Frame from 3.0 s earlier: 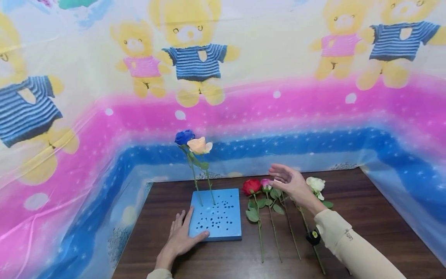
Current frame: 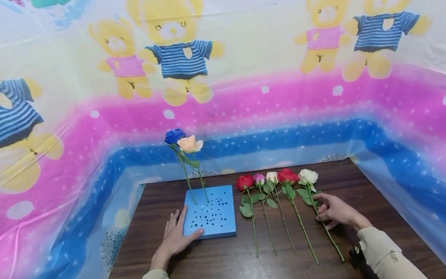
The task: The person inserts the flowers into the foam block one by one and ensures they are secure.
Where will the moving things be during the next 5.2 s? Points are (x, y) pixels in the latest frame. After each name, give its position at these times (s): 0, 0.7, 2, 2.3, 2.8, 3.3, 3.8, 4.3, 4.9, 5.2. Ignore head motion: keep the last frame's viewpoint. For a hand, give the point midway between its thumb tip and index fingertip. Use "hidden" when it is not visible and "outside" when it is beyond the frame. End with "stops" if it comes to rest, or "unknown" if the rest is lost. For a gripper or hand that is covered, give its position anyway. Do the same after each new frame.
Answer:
large white rose: (317, 212) (316, 209) (301, 177) (297, 173) (286, 170) (277, 165) (265, 162) (247, 163) (225, 162) (220, 161)
right hand: (306, 204) (308, 200) (299, 170) (296, 166) (290, 163) (284, 158) (273, 158) (261, 159) (240, 160) (233, 160)

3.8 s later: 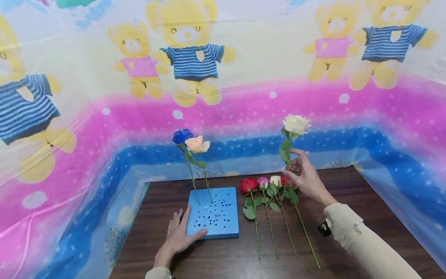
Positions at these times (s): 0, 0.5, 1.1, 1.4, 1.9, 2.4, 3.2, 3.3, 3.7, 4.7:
large white rose: (288, 158) (275, 160) (253, 160) (247, 159) (234, 160) (227, 160) (219, 162) stops
right hand: (278, 161) (266, 162) (245, 162) (238, 162) (227, 163) (220, 163) (214, 166) (214, 167) (214, 169) (216, 175)

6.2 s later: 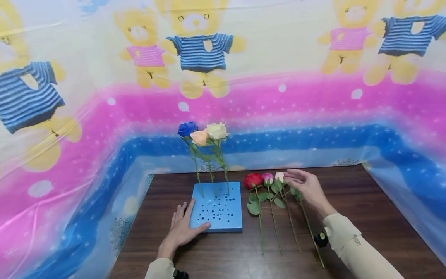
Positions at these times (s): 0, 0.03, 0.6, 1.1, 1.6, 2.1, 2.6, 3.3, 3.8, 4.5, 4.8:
long-stemmed red rose: (306, 215) (306, 215) (306, 215) (306, 215) (305, 215) (306, 215) (308, 212) (310, 189) (311, 169) (295, 162) (278, 159)
right hand: (278, 174) (280, 174) (295, 189) (294, 200) (293, 207) (294, 207) (296, 203) (299, 186) (299, 173) (284, 167) (266, 163)

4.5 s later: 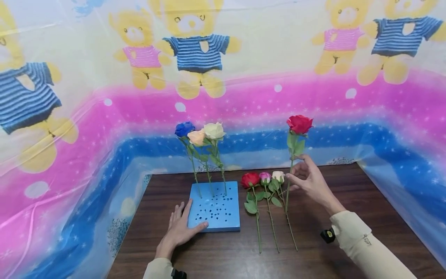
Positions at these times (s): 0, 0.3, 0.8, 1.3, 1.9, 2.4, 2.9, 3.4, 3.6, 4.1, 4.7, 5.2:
long-stemmed red rose: (291, 161) (274, 158) (248, 159) (237, 159) (221, 162) (215, 162) (202, 164) (192, 166) (189, 167) (188, 170) (187, 167) (191, 166)
right hand: (280, 166) (263, 163) (239, 165) (229, 166) (216, 169) (208, 170) (196, 172) (186, 175) (183, 174) (183, 177) (185, 176) (187, 176)

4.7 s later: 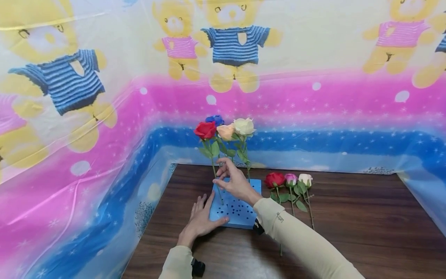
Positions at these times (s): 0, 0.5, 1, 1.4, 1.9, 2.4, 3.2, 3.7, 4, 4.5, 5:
small pale peach rose: (310, 208) (310, 208) (310, 208) (310, 208) (310, 208) (310, 208) (310, 208) (310, 208) (310, 208) (310, 208) (344, 222)
right hand: (210, 170) (213, 170) (221, 168) (228, 167) (249, 167) (281, 166) (308, 173) (303, 186) (303, 194) (301, 201) (299, 204)

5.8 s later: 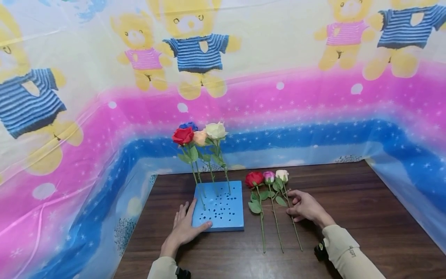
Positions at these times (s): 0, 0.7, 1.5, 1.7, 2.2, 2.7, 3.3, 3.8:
small pale peach rose: (289, 208) (290, 207) (285, 189) (285, 185) (275, 175) (240, 173) (215, 174) (201, 174)
right hand: (279, 200) (280, 200) (280, 184) (280, 179) (274, 170) (249, 167) (229, 169) (214, 171)

